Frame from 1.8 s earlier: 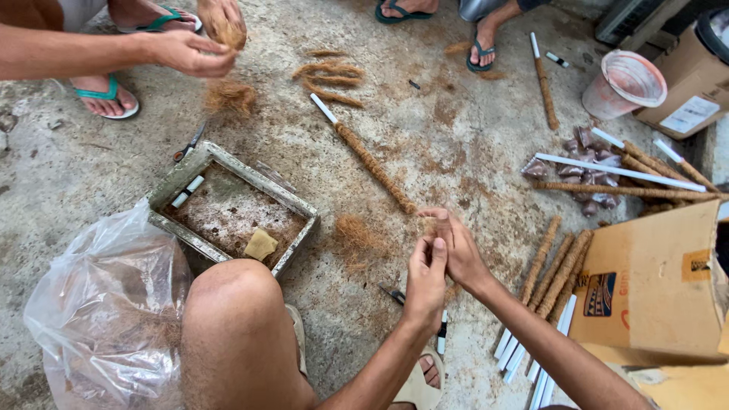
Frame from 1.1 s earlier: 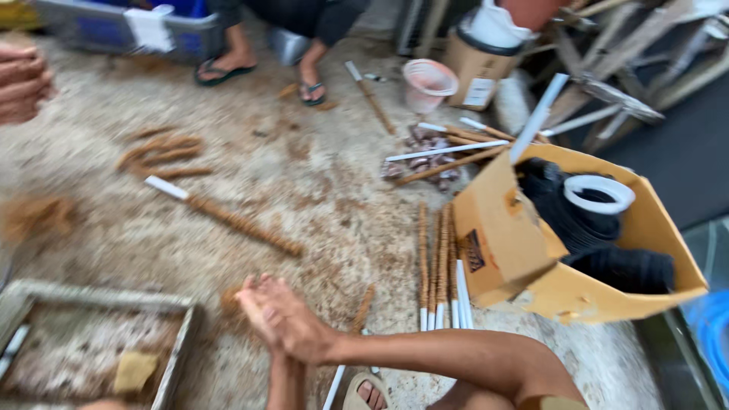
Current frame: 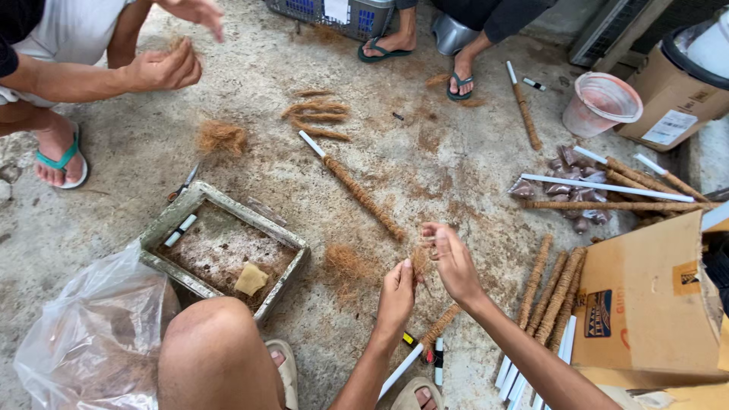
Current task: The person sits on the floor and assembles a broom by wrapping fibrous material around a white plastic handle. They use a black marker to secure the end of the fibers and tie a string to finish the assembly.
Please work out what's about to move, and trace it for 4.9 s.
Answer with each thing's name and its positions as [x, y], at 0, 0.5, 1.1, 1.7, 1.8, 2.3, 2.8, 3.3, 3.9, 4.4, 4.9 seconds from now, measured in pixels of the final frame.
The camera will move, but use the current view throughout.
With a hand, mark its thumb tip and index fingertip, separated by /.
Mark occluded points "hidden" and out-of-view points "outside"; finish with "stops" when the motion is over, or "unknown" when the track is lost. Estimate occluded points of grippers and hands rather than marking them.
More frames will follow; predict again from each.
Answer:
tuft of brown coir fiber: [419, 260] [405, 277] [397, 255] [392, 262] [392, 266] [405, 272] [422, 285] [432, 279] [420, 263] [399, 256] [441, 314]
left hand: [411, 257]/[424, 276] [408, 261]/[416, 281] [403, 237]/[407, 256] [415, 230]/[421, 229] [410, 221]/[418, 231] [415, 252]/[419, 258] [401, 269]/[405, 274] [406, 266]/[404, 288] [402, 258]/[423, 249] [384, 250]/[412, 260] [443, 285]/[445, 310]
right hand: [440, 226]/[422, 219] [412, 280]/[414, 276] [396, 252]/[400, 266] [386, 258]/[391, 265] [388, 259]/[390, 272] [407, 265]/[409, 278] [425, 276]/[440, 286] [450, 274]/[450, 291] [422, 263]/[408, 247] [433, 258]/[438, 247] [435, 275]/[442, 279]

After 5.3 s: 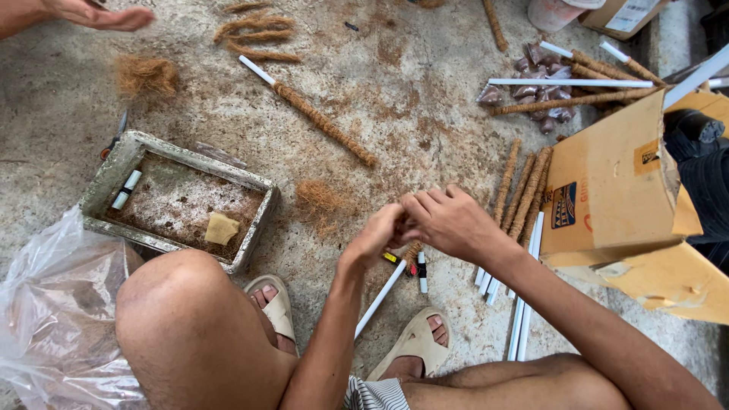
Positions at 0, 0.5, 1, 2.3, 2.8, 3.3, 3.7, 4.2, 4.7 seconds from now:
white plastic pole wrapped in coir: [388, 285] [388, 285] [388, 285] [388, 285] [388, 285] [388, 285] [388, 285] [407, 263] [404, 267]
tuft of brown coir fiber: [404, 225] [418, 213] [433, 205] [427, 209] [417, 219] [424, 200] [424, 220] [412, 266] [407, 275]
left hand: [403, 192]/[411, 219] [411, 198]/[421, 221] [418, 200]/[420, 214] [416, 206]/[418, 219] [417, 205]/[423, 226] [411, 201]/[415, 215] [414, 208]/[416, 221] [412, 246]/[410, 241] [402, 259]/[399, 251]
right hand: [386, 233]/[390, 190] [406, 212]/[412, 170] [424, 189]/[422, 209] [417, 215]/[426, 208] [404, 227]/[409, 194] [430, 192]/[434, 201] [428, 217]/[422, 218] [412, 265]/[411, 270] [405, 267]/[408, 262]

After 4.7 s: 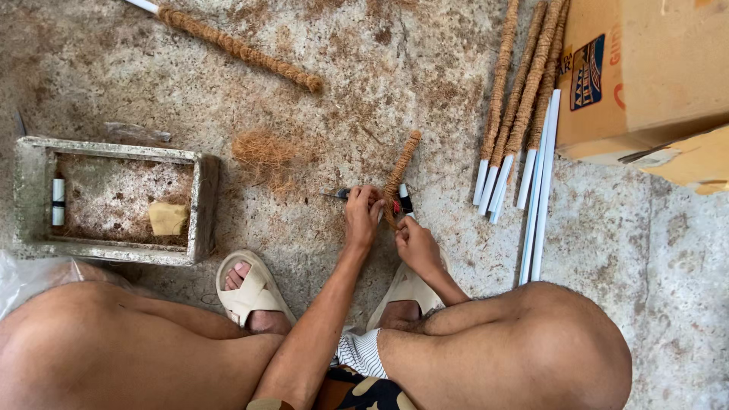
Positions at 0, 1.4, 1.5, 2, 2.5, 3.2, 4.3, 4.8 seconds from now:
white plastic pole wrapped in coir: [386, 207] [371, 155] [362, 159] [347, 154] [331, 154] [325, 156] [317, 162] [309, 148]
white tube spool of black thread: [406, 203] [409, 136] [407, 133] [418, 121] [412, 126] [403, 116] [385, 113] [390, 109]
tuft of brown coir fiber: [391, 216] [388, 175] [387, 170] [374, 137] [365, 141] [359, 146] [349, 158] [346, 147]
left hand: [388, 194]/[382, 187] [371, 142]/[382, 141] [367, 139]/[380, 143] [354, 136]/[358, 126] [350, 131]/[371, 147] [340, 129]/[378, 152] [327, 132]/[355, 141] [336, 134]/[356, 121]
right hand: [380, 214]/[384, 206] [377, 155]/[379, 133] [373, 163]/[374, 134] [381, 158]/[378, 141] [368, 154]/[379, 145] [362, 154]/[371, 140] [345, 149]/[360, 139] [350, 149]/[365, 136]

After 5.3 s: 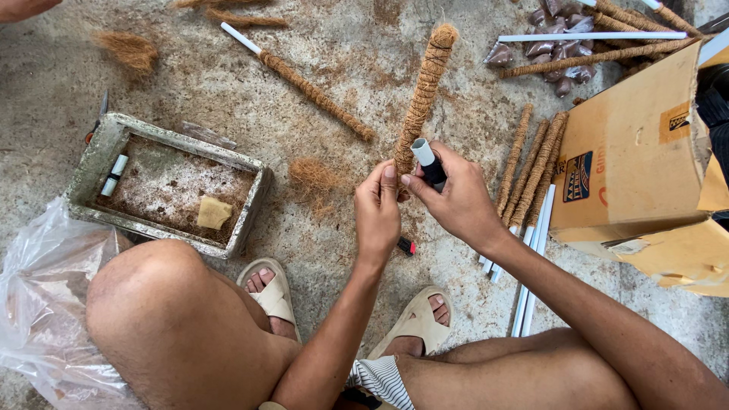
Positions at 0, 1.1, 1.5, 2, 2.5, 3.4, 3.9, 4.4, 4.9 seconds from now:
white plastic pole wrapped in coir: [402, 169] [398, 164] [407, 162] [403, 161] [410, 170] [424, 158] [427, 156] [393, 169] [391, 181]
white tube spool of black thread: [429, 163] [445, 151] [435, 165] [435, 161] [450, 167] [449, 161] [451, 154] [450, 164] [444, 233]
left hand: [394, 167]/[405, 166] [395, 158]/[409, 171] [404, 163]/[410, 162] [394, 163]/[412, 163] [397, 168]/[415, 181] [414, 164]/[427, 180] [418, 157]/[429, 176] [391, 166]/[405, 175] [393, 164]/[403, 184]
right hand: [405, 180]/[417, 173] [417, 175]/[421, 166] [415, 183]/[415, 178] [410, 174]/[416, 168] [412, 186]/[423, 176] [422, 176]/[421, 148] [424, 167]/[434, 157] [429, 173]/[422, 156] [428, 218]/[428, 218]

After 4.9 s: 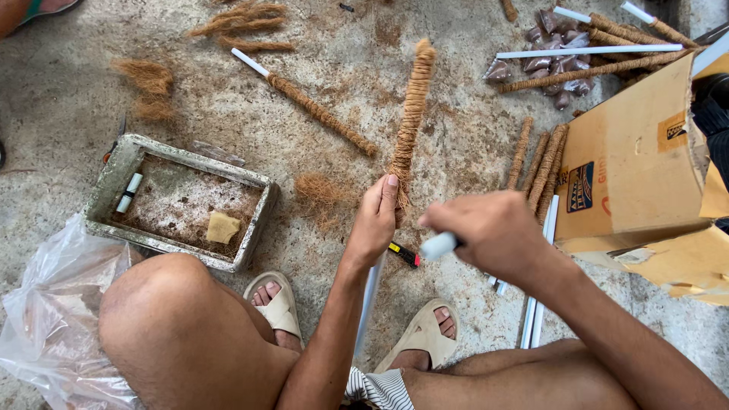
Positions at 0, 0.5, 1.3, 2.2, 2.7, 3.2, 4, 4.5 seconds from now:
white plastic pole wrapped in coir: [394, 194] [474, 238] [384, 159] [397, 184] [396, 226] [397, 168] [412, 168] [393, 192]
white tube spool of black thread: [445, 244] [566, 202] [413, 222] [438, 284] [484, 252] [499, 172] [483, 201] [445, 229]
left hand: [395, 178]/[406, 197] [525, 270]/[503, 249] [427, 154]/[413, 151] [431, 182]/[399, 204] [444, 249]/[421, 239] [441, 169]/[417, 184] [462, 178]/[437, 164] [440, 218]/[412, 201]
right hand: [429, 229]/[429, 229] [570, 227]/[541, 193] [419, 200]/[418, 194] [450, 272]/[462, 265] [472, 249]/[470, 249] [455, 168]/[455, 198] [464, 186]/[484, 193] [455, 243]/[472, 225]

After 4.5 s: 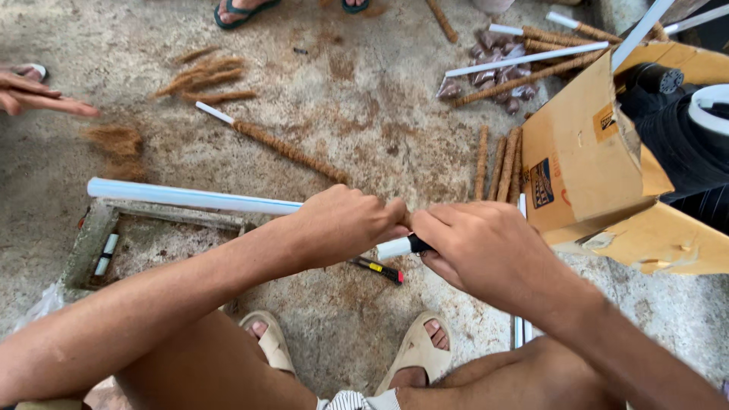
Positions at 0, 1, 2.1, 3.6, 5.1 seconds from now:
white plastic pole wrapped in coir: [359, 216] [363, 182] [343, 165] [411, 264] [354, 152]
white tube spool of black thread: [407, 245] [436, 217] [435, 188] [475, 137] [459, 172]
left hand: [406, 235]/[379, 222] [399, 170]/[384, 191] [374, 151]/[362, 176] [422, 291]/[393, 271] [372, 165]/[363, 143]
right hand: [418, 257]/[430, 237] [419, 227]/[425, 214] [398, 191]/[384, 194] [432, 149]/[450, 175] [425, 177]/[437, 196]

